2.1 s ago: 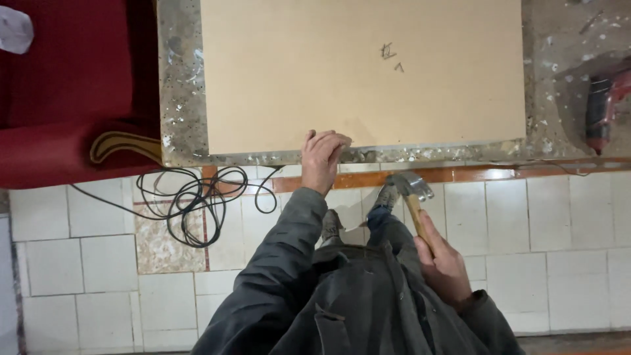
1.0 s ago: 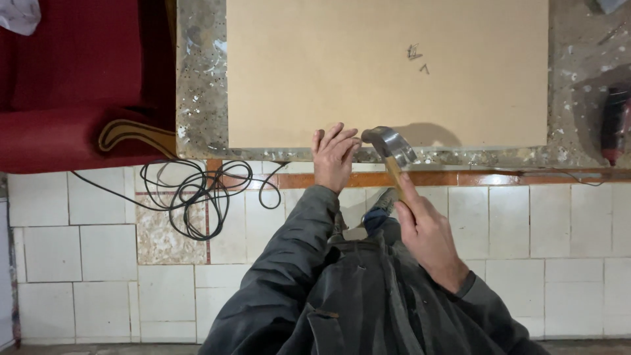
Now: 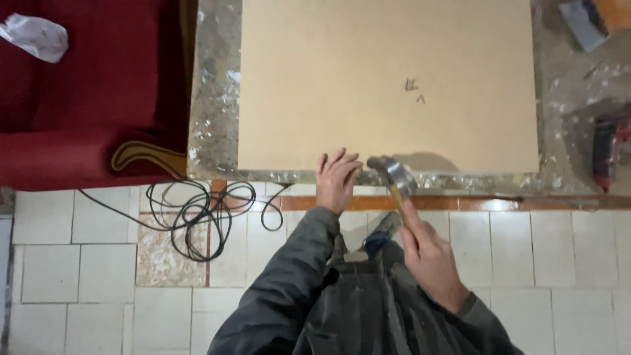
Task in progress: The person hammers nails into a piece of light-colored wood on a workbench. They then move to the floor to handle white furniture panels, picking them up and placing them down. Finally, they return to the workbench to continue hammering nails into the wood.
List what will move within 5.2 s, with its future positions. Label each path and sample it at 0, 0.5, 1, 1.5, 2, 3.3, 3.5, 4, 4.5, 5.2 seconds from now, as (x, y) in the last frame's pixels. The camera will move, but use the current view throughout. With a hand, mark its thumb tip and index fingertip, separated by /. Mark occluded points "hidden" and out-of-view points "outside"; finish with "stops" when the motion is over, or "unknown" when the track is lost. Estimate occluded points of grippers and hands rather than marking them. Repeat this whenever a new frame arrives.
claw hammer with wooden handle: (399, 197) (387, 184) (395, 207) (378, 182) (401, 182) (441, 158) (413, 164) (354, 225) (340, 219) (320, 192)
small metal nail: hidden hidden hidden hidden hidden (309, 149) (295, 168) (301, 166) stops
left hand: (358, 171)/(359, 165) (337, 173)/(339, 162) (340, 173)/(339, 164) (338, 173)/(340, 164) (342, 171)/(339, 162) (305, 152)/(301, 145) (287, 169)/(286, 165) (295, 168)/(296, 164) stops
right hand: (402, 232)/(408, 202) (392, 221)/(397, 189) (396, 233)/(403, 209) (388, 216)/(389, 185) (409, 212)/(410, 181) (449, 189)/(450, 159) (422, 193)/(421, 162) (360, 256)/(363, 225) (342, 255)/(349, 223) (323, 226)/(327, 196)

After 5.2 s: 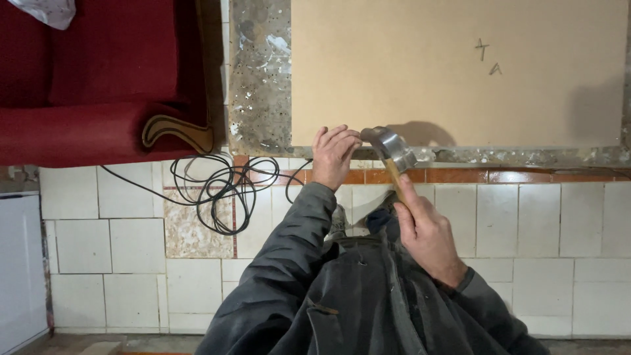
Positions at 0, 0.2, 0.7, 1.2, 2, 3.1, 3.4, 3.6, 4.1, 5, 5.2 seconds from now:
claw hammer with wooden handle: (394, 172) (390, 167) (389, 177) (391, 169) (455, 185) outside outside outside outside stops
light-colored wooden board: (457, 69) (457, 69) (457, 69) (457, 69) (457, 69) (396, 66) (387, 82) (388, 85) (422, 62) (455, 53) (462, 50)
left hand: (356, 146)/(356, 141) (355, 143)/(355, 138) (355, 148)/(356, 142) (337, 146)/(339, 136) (339, 148)/(340, 138) (278, 156)/(268, 152) (259, 164)/(252, 160) (263, 129)/(255, 131) (283, 17)/(274, 19) (318, 3)/(304, 0) (328, 39)/(304, 36)
right hand: (397, 208)/(405, 176) (395, 204)/(402, 171) (390, 210)/(396, 180) (393, 200)/(400, 169) (446, 213)/(459, 187) outside (612, 134)/outside (625, 101)/outside outside (629, 5)/outside (629, 42)/outside

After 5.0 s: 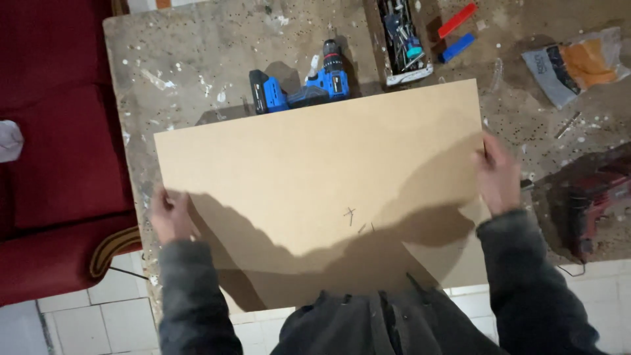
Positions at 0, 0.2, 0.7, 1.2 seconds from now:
claw hammer with wooden handle: (525, 189) (525, 189) (525, 189) (535, 239)
left hand: (184, 193)/(175, 185) (198, 226)/(175, 227) (345, 219)/(343, 208) (331, 224)/(327, 214)
right hand: (477, 156)/(478, 135) (479, 197)/(483, 175) (499, 235)/(508, 225) (519, 234)/(521, 229)

